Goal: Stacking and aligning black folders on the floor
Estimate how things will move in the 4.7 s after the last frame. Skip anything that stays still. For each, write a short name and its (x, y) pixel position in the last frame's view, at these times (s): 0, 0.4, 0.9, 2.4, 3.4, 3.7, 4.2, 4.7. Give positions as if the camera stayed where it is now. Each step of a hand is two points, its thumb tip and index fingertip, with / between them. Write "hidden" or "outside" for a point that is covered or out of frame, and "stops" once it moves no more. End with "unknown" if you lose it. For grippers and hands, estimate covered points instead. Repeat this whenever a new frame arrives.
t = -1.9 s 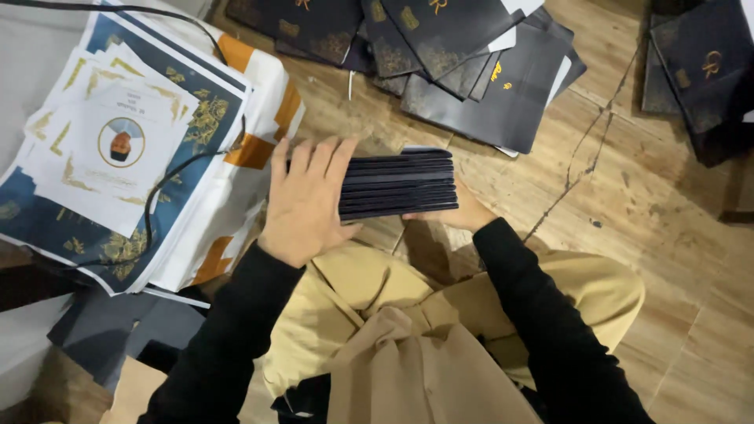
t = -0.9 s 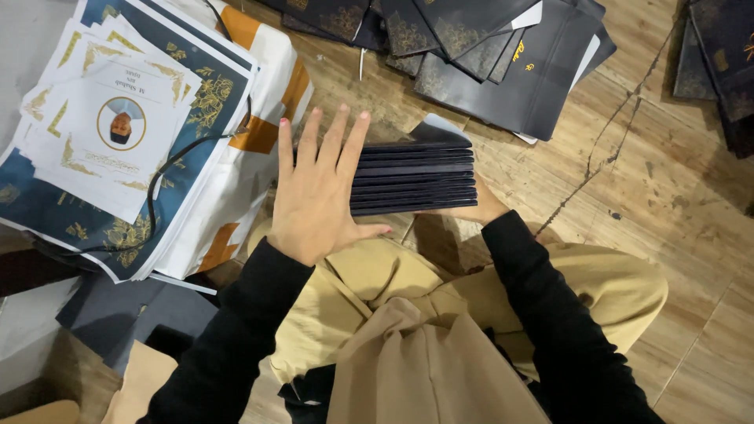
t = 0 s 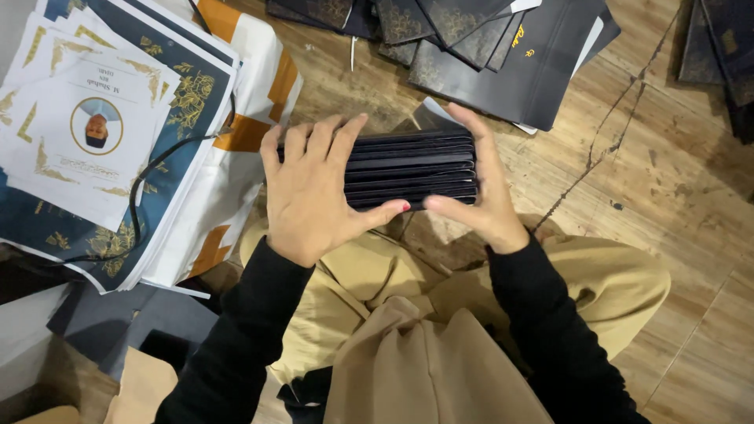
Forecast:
left hand: (407, 205)/(360, 118) (391, 203)/(369, 117) (327, 221)/(327, 133) (311, 184)/(322, 125) (355, 176)/(327, 121) (363, 177)/(331, 124) (356, 169)/(330, 114) (297, 177)/(328, 124)
right hand: (432, 201)/(454, 110) (422, 198)/(450, 107) (426, 203)/(443, 123) (438, 181)/(454, 113) (422, 182)/(452, 111) (416, 166)/(449, 111) (414, 168)/(441, 112) (431, 165)/(449, 99)

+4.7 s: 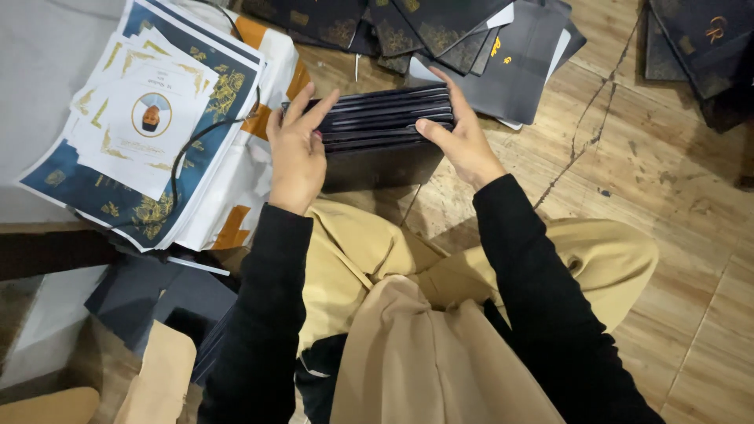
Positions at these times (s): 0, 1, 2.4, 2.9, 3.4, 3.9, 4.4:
left hand: (311, 140)/(335, 92) (391, 170)/(404, 90) (387, 160)/(397, 105) (396, 169)/(398, 102) (385, 162)/(398, 100) (369, 155)/(398, 101) (384, 169)/(397, 101)
right hand: (418, 122)/(430, 70) (422, 123)/(414, 97) (411, 179)/(395, 141) (451, 174)/(438, 135) (412, 175)/(397, 140) (384, 180)/(368, 148) (447, 168)/(429, 137)

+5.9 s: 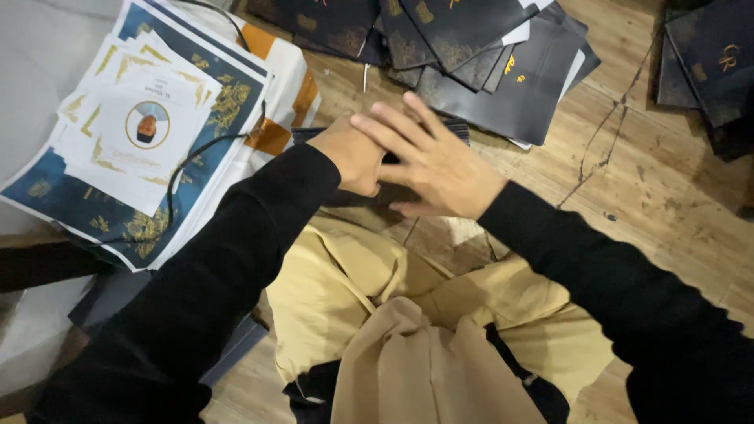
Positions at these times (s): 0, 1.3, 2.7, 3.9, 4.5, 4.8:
left hand: (380, 189)/(409, 114) (395, 200)/(423, 120) (398, 202)/(415, 119) (330, 229)/(370, 174) (278, 227)/(308, 177) (278, 229)/(284, 156)
right hand: (398, 215)/(358, 164) (479, 173)/(478, 168) (435, 207)/(404, 161) (424, 195)/(401, 170) stops

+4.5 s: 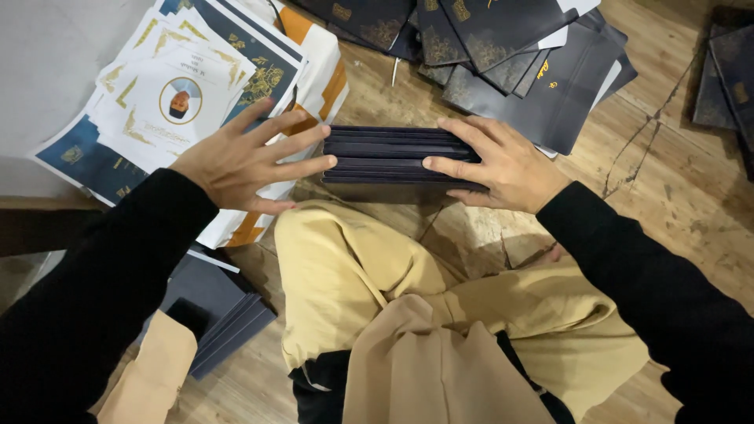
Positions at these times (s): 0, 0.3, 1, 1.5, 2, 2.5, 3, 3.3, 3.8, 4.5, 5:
stack of black folders: (403, 161) (403, 157) (410, 151) (406, 156) (405, 153) (409, 149) (412, 150) (412, 150) (415, 146) (414, 154) (410, 155)
left hand: (299, 206)/(333, 159) (299, 209)/(313, 135) (384, 197)/(416, 146) (347, 197)/(378, 147) (313, 203)/(320, 136) (447, 189)/(460, 96) (444, 187)/(461, 99) (445, 185)/(461, 99) (440, 187)/(460, 88) (392, 185)/(435, 142) (337, 187)/(365, 141)
right hand: (446, 187)/(428, 159) (445, 185)/(428, 155) (444, 184)/(429, 147) (446, 182)/(432, 148) (446, 179)/(435, 145) (451, 177)/(440, 142) (500, 180)/(492, 144) (507, 182)/(504, 144) (478, 194)/(508, 104) (466, 183)/(463, 143) (467, 182)/(463, 141)

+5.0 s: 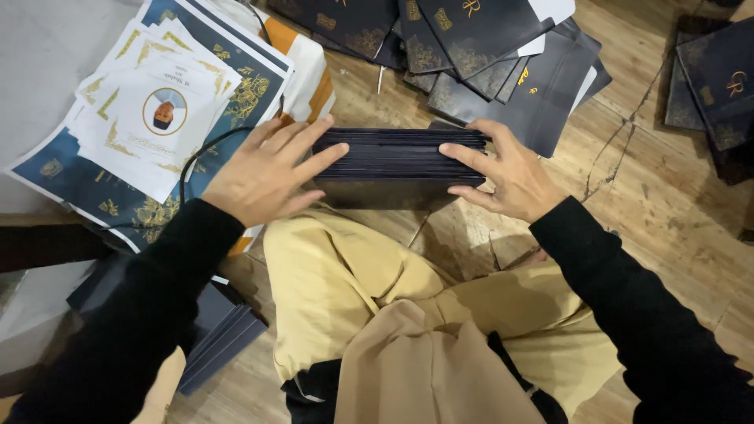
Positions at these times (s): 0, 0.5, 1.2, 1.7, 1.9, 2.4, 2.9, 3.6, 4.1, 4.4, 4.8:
left hand: (323, 195)/(350, 149) (392, 198)/(431, 145) (312, 206)/(323, 146) (440, 200)/(451, 112) (437, 198)/(446, 107) (412, 201)/(426, 118) (407, 193)/(445, 141) (408, 198)/(449, 142) (339, 197)/(370, 139) (311, 196)/(330, 137) (337, 196)/(319, 111)
right hand: (451, 187)/(446, 147) (451, 191)/(445, 148) (451, 195)/(445, 151) (453, 194)/(450, 147) (464, 192)/(462, 145) (463, 195)/(474, 150) (465, 189)/(472, 142) (464, 193)/(462, 148) (461, 197)/(461, 148) (459, 195)/(459, 147) (461, 190)/(462, 138)

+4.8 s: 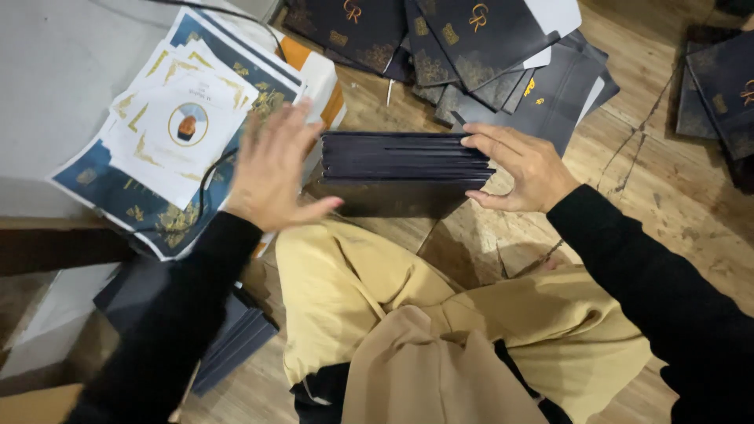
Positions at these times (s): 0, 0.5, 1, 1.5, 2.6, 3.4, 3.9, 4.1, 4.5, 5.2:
stack of black folders: (404, 168) (403, 159) (403, 161) (401, 167) (404, 160) (398, 166) (397, 176) (394, 183) (398, 173) (396, 163)
left hand: (343, 198)/(326, 118) (430, 196)/(453, 129) (418, 196)/(451, 132) (350, 195)/(359, 132) (389, 196)/(412, 133) (473, 219)/(441, 128) (390, 222)/(351, 140) (374, 222)/(318, 144) (369, 209)/(372, 148) (426, 194)/(430, 144)
right hand: (462, 192)/(462, 141) (461, 185)/(461, 136) (461, 187)/(460, 135) (460, 188)/(461, 137) (463, 183)/(470, 132) (462, 195)/(468, 136) (459, 203)/(468, 147) (461, 203)/(468, 152) (459, 204)/(474, 137) (431, 197)/(480, 110)

